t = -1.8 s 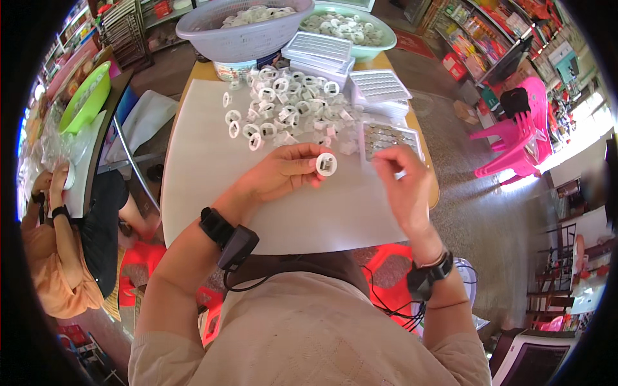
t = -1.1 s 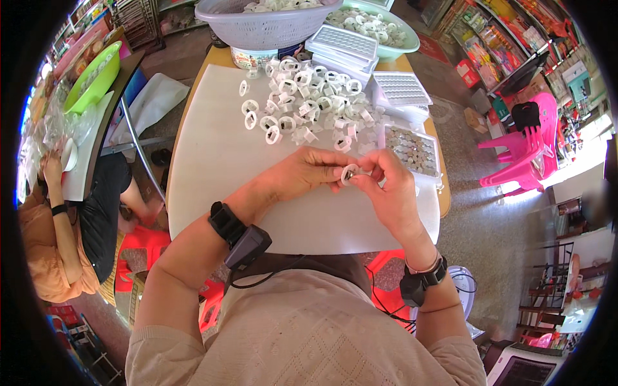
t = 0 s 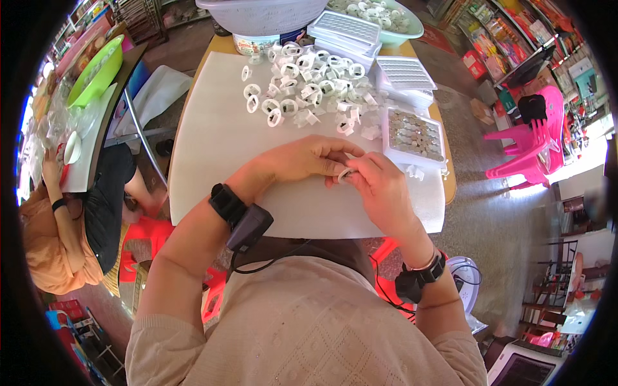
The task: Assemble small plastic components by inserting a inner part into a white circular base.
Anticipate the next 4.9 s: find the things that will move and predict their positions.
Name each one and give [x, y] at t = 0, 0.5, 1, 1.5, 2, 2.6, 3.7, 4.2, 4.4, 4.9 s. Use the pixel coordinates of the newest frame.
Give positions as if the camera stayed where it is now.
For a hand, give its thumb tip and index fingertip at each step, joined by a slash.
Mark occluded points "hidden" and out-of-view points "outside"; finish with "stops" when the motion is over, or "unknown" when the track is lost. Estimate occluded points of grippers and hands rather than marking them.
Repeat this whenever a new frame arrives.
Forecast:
white circular plastic base: [346, 175] [351, 162] [348, 160] [349, 157] [355, 151] [291, 87] [306, 91] [320, 104] [322, 107] [322, 114]
left hand: [348, 171]/[361, 160] [346, 155]/[357, 150] [347, 154]/[357, 147] [345, 152]/[354, 144] [347, 144]/[357, 147] [278, 87]/[285, 82] [295, 94]/[303, 89] [308, 107]/[319, 97] [311, 109]/[320, 103] [311, 113]/[319, 105]
right hand: [353, 176]/[353, 163] [357, 167]/[356, 145] [353, 163]/[355, 146] [346, 170]/[353, 157] [363, 152]/[364, 148] [322, 120]/[319, 111] [346, 167]/[344, 157] [341, 166]/[339, 157] [338, 167]/[337, 157] [351, 164]/[350, 157]

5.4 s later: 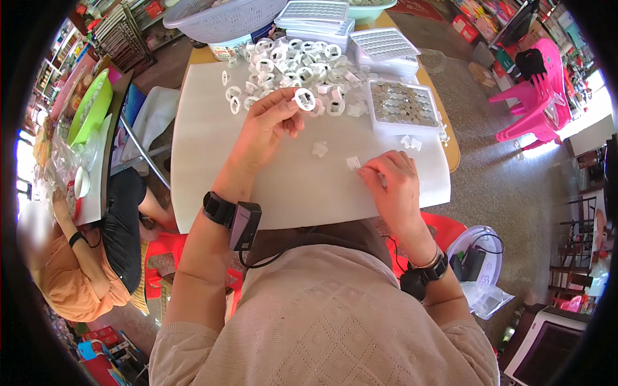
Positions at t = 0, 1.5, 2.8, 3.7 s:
white circular plastic base: [304, 99] [327, 127] [326, 129] [337, 137]
small translucent plastic cover: [353, 163] [332, 127] [328, 128] hidden
left hand: [291, 102]/[301, 93] [322, 130]/[331, 123] [320, 128]/[323, 122] [333, 138]/[331, 135]
right hand: [369, 172]/[371, 170] [344, 134]/[343, 128] [333, 137]/[339, 128] [343, 142]/[348, 139]

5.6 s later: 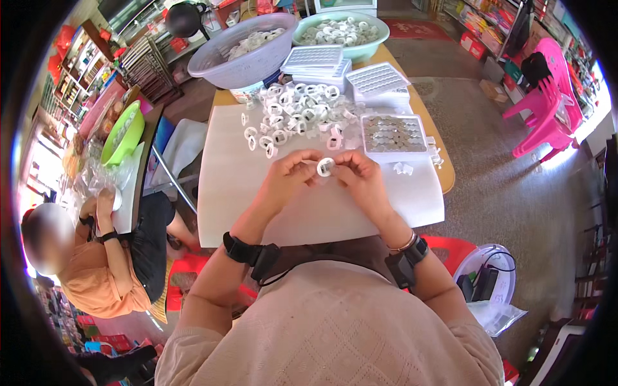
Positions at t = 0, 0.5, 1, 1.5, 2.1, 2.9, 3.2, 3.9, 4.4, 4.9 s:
white circular plastic base: [325, 167] [316, 154] [321, 155] [330, 163] [329, 179] [330, 168] stops
left hand: [313, 163]/[320, 162] [307, 153]/[318, 147] [308, 154]/[321, 147] [317, 163]/[331, 154] [320, 176]/[335, 170] [319, 166]/[333, 160] [319, 167]/[335, 161] [322, 165]/[340, 158] [318, 164]/[336, 159] [317, 163]/[337, 157]
right hand: [332, 170]/[333, 165] [424, 140]/[424, 134] [426, 150]/[425, 145] [333, 165]/[332, 159] [338, 173]/[342, 165] [397, 153]/[397, 149] [340, 168]/[340, 164] [337, 168]/[335, 164] [333, 166]/[332, 162] [343, 164]/[342, 159]

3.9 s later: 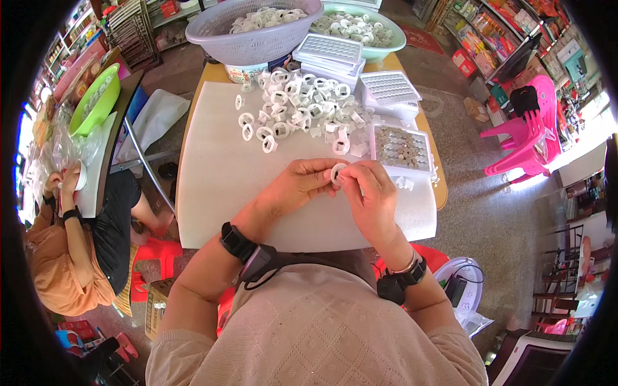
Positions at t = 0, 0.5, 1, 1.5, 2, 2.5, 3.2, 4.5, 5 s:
white circular plastic base: [339, 175] [334, 172] [336, 171] [337, 175] [338, 184] [339, 183] [339, 181] [342, 168] [303, 134]
left hand: [331, 170]/[346, 164] [326, 169]/[342, 165] [326, 167]/[344, 162] [329, 171]/[346, 162] [336, 179]/[349, 165] [336, 178]/[348, 170] [330, 174]/[343, 169] [330, 167]/[343, 160] [289, 138]/[298, 134]
right hand: [347, 177]/[348, 173] [343, 173]/[344, 169] [353, 173]/[354, 168] [344, 177]/[346, 170] [343, 184]/[346, 176] [346, 184]/[344, 179] [345, 183]/[346, 169] [350, 169]/[350, 164] [333, 185]/[331, 172]

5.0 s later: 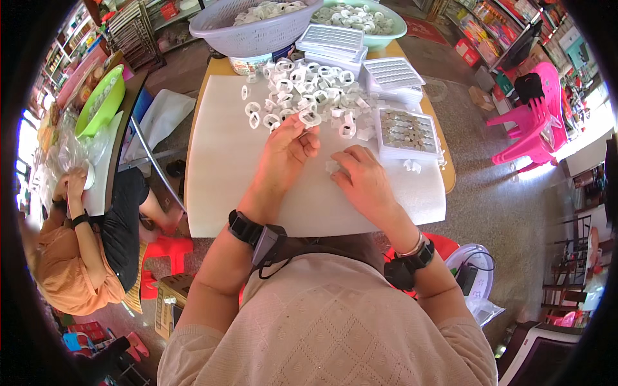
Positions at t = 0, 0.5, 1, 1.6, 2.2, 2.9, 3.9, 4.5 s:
white circular plastic base: [310, 118] [314, 120] [316, 122] [320, 124] [344, 149] [350, 150] [326, 143] hidden
small translucent plastic cover: [332, 167] [339, 165] [344, 166] [345, 183] [348, 150] [351, 150] hidden hidden
left hand: [296, 122]/[305, 119] [300, 124]/[308, 121] [302, 126]/[310, 122] [306, 126]/[316, 122] [333, 150]/[344, 141] [339, 152]/[345, 145] [325, 144]/[326, 138] [276, 88]/[278, 89]
right hand: [342, 169]/[339, 155] [343, 168]/[347, 163] [355, 171]/[354, 167] [354, 190]/[355, 185] [362, 157]/[361, 150] [354, 157]/[358, 146] [350, 156]/[354, 146] [347, 158]/[347, 153]

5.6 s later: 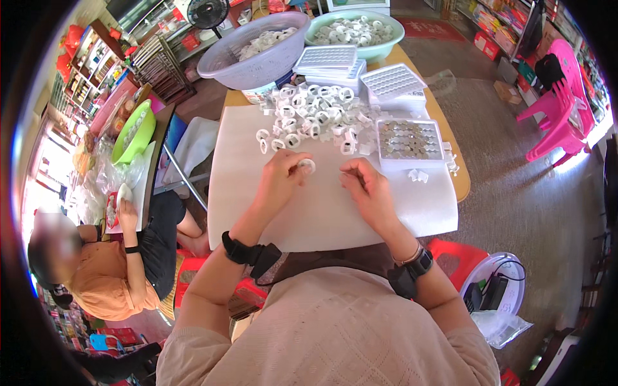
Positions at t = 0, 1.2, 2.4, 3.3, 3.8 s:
white circular plastic base: [306, 166] [326, 153] [345, 165] stops
left hand: [307, 172]/[309, 158] [318, 152]/[332, 146] [335, 164]/[350, 159] stops
right hand: [345, 177]/[346, 171] [409, 161]/[412, 151] [353, 166]/[352, 160] [358, 171]/[359, 163] [358, 173]/[357, 167]

